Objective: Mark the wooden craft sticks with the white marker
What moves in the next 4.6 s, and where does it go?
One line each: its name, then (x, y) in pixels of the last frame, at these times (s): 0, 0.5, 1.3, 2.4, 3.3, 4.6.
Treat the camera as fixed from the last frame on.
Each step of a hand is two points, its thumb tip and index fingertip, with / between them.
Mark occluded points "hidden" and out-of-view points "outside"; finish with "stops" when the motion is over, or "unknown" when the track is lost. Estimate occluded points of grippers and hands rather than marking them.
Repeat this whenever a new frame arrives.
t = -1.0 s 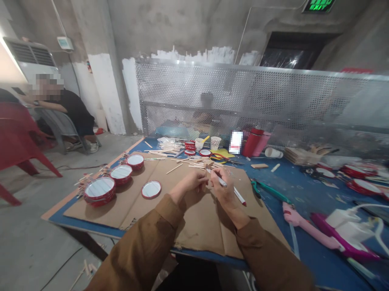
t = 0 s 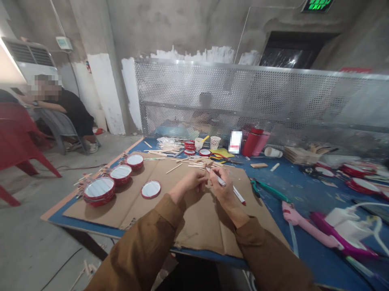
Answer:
white marker with grey end: (217, 178) (217, 178) (217, 178) (220, 178) (218, 178) (232, 174)
right hand: (210, 170)/(209, 174) (209, 171)/(209, 174) (209, 170)/(209, 174) (212, 169)/(211, 173) (210, 170)/(209, 173) (223, 162)/(223, 168)

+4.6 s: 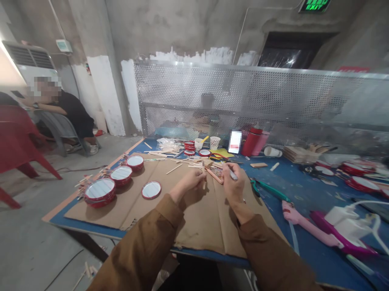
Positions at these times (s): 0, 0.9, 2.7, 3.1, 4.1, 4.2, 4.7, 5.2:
white marker with grey end: (232, 174) (238, 182) hidden (234, 178) stops
white marker with red end: (238, 194) (238, 194) (229, 176) (219, 179) (219, 179) (220, 180) (217, 181) (216, 180)
left hand: (209, 175)/(205, 184) (213, 179)/(206, 182) (212, 183)/(207, 187) unknown
right hand: (223, 162)/(222, 168) (242, 177)/(232, 174) (224, 165)/(220, 169) (212, 172)/(214, 178) (213, 174)/(215, 178) (214, 173)/(215, 177) (208, 174)/(211, 178) (208, 174)/(209, 176)

